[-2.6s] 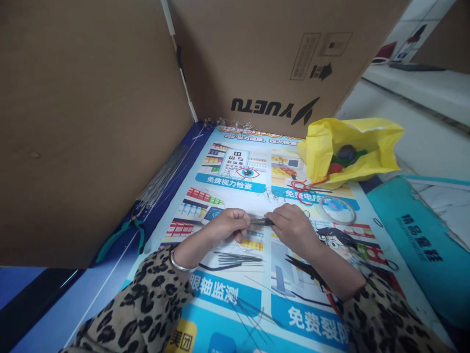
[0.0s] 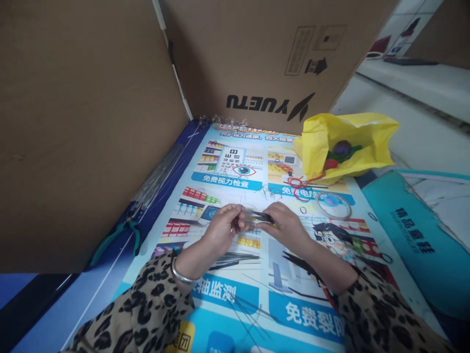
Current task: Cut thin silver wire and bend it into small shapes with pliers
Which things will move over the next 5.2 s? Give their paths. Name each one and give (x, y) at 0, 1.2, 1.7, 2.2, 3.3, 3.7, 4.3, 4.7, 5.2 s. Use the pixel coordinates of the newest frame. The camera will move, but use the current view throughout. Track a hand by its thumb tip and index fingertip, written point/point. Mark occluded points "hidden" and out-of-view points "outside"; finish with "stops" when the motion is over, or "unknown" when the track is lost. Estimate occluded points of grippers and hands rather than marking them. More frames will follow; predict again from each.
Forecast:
small yellow-handled needle-nose pliers: (267, 218) (272, 211) (273, 210) (270, 214) (269, 214) (270, 217) (263, 218) stops
bent thin silver wire piece: (245, 216) (256, 220) (258, 221) (258, 227) (259, 229) (249, 217) stops
left hand: (242, 207)/(244, 210) (253, 215)/(251, 221) (257, 220)/(255, 219) (261, 223)/(251, 225) (263, 225)/(258, 233) (250, 213)/(248, 218) stops
right hand: (258, 225)/(262, 219) (264, 217)/(265, 218) (265, 219)/(266, 219) (260, 224)/(262, 224) (261, 222)/(261, 224) (263, 220)/(263, 214) (266, 220)/(266, 215) (263, 222)/(265, 218) (263, 223)/(268, 221)

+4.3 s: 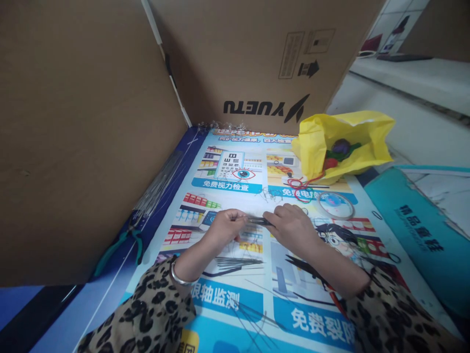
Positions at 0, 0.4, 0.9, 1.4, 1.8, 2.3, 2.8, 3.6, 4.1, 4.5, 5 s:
left hand: (249, 217)/(248, 222) (248, 217)/(248, 222) (249, 219)/(248, 223) (248, 221)/(249, 222) (249, 220)/(249, 223) (249, 218)/(249, 222) (249, 222)/(250, 223) (249, 223)/(249, 226) (249, 222)/(249, 225) (250, 221)/(249, 224) (247, 217)/(247, 207)
right hand: (267, 224)/(267, 218) (265, 226)/(266, 221) (264, 227)/(269, 225) (264, 227)/(269, 226) (264, 227)/(269, 225) (266, 225)/(269, 223) (267, 227)/(269, 224) (268, 229)/(269, 227) (268, 229)/(268, 227) (264, 228)/(268, 228) (267, 220)/(272, 223)

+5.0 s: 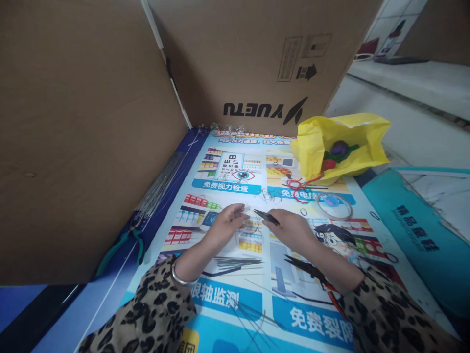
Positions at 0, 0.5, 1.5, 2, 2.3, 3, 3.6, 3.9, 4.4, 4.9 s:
small yellow-handled needle-nose pliers: (270, 219) (271, 220) (261, 234) (261, 234) (262, 235) (265, 232) (264, 231) (266, 222) (241, 208) (253, 208)
left hand: (246, 217)/(246, 207) (231, 214)/(236, 203) (228, 220)/(231, 219) (228, 228)/(231, 230) (226, 227)/(230, 229) (233, 235)/(229, 229) (250, 242)/(235, 225) (237, 227)/(233, 221) (239, 239)/(250, 237) (254, 251)/(252, 233)
right hand: (266, 220)/(271, 223) (265, 221)/(260, 217) (264, 235)/(253, 231) (264, 236)/(252, 231) (263, 236)/(252, 231) (264, 234)/(252, 228) (259, 235)/(250, 227) (263, 226)/(257, 220) (242, 213)/(231, 206) (254, 213)/(256, 211)

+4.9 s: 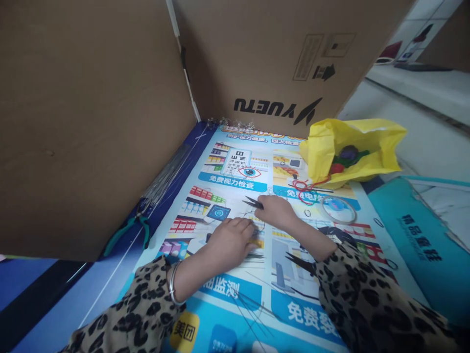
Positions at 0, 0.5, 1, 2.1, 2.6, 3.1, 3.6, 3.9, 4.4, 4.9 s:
small yellow-handled needle-nose pliers: (258, 205) (267, 207) (267, 236) (259, 246) (256, 250) (259, 249) (280, 215) (290, 205) (289, 203) (302, 198)
short thin silver wire piece: hidden hidden hidden hidden (242, 248) (244, 244) (260, 210) (274, 203) (273, 206) (278, 203)
left hand: (257, 246)/(256, 228) (259, 244)/(259, 227) (231, 243)/(235, 242) (226, 243)/(224, 247) (234, 247)/(238, 246) (237, 247)/(241, 245) (252, 213)/(252, 216) (266, 208)/(264, 209) (259, 209)/(262, 211) (268, 205)/(271, 207)
right hand: (259, 210)/(260, 208) (264, 209)/(266, 212) (265, 242)/(269, 241) (257, 251)/(258, 248) (259, 251)/(260, 250) (256, 253)/(257, 256) (273, 219)/(272, 223) (284, 211)/(281, 213) (284, 209)/(281, 210) (287, 206)/(288, 206)

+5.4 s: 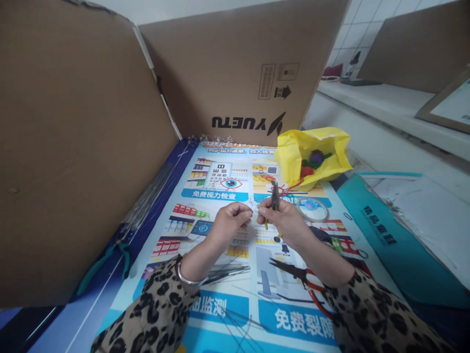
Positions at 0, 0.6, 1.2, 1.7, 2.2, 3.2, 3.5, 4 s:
small yellow-handled needle-nose pliers: (275, 201) (271, 205) (265, 210) (257, 218) (256, 219) (260, 222) (259, 216) (252, 224)
short thin silver wire piece: (255, 212) (255, 213) (246, 207) (245, 216) (246, 216) (249, 218) (249, 213) (245, 220)
left hand: (253, 213)/(251, 214) (254, 217)/(255, 214) (236, 197)/(241, 202) (240, 202)/(243, 207) (242, 204)/(244, 208) (249, 208)/(252, 214) (240, 203)/(243, 203) (248, 209)/(251, 209)
right hand: (261, 209)/(262, 208) (257, 212)/(261, 212) (264, 210)/(261, 206) (264, 214)/(259, 208) (263, 215)/(257, 208) (263, 222)/(262, 226) (264, 213)/(259, 209) (259, 220)/(250, 213)

